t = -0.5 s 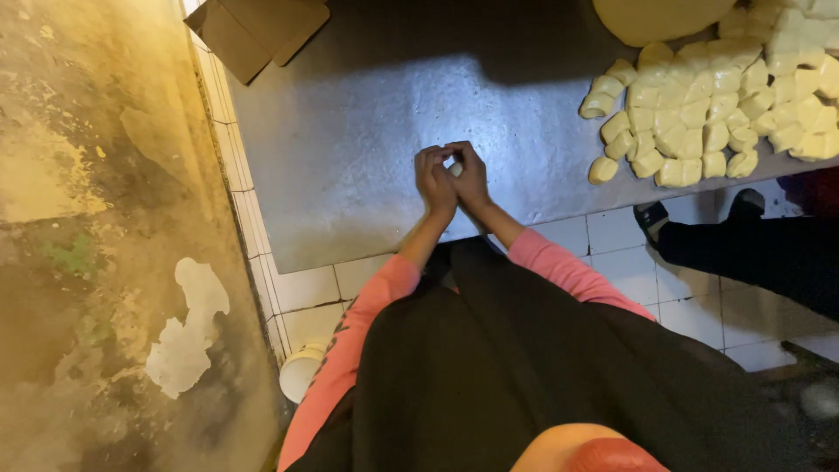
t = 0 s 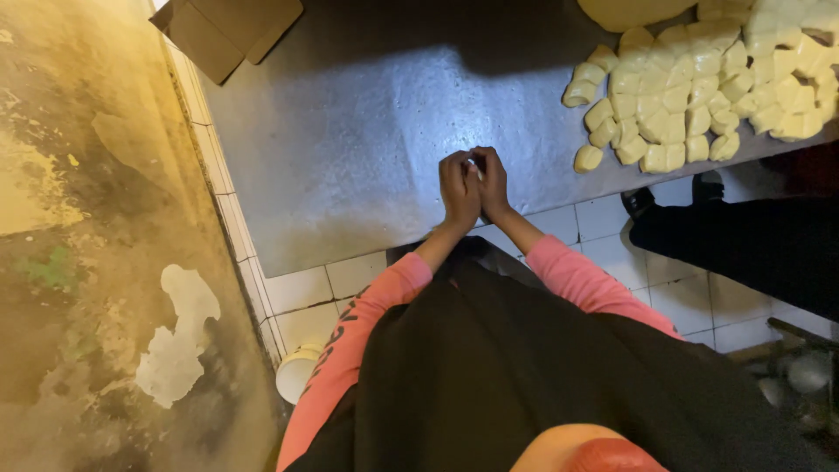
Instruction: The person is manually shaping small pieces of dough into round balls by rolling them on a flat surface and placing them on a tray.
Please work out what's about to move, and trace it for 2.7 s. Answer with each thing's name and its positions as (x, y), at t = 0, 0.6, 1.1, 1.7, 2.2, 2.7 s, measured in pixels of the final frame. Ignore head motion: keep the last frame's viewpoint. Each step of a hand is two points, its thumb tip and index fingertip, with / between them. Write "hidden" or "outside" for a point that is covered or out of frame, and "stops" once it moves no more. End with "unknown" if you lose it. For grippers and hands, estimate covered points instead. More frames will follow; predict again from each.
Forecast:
small pale dough ball: (473, 170) (471, 199) (447, 201) (455, 181) (457, 191) (146, 177)
left hand: (468, 165)/(466, 154) (474, 194)/(471, 183) (445, 202)/(438, 185) (450, 177)/(447, 162) (460, 210)/(474, 188) (95, 159)/(173, 113)
right hand: (463, 165)/(470, 152) (468, 195)/(471, 180) (441, 195)/(442, 182) (447, 173)/(450, 159) (520, 150)/(523, 143) (479, 191)/(477, 187)

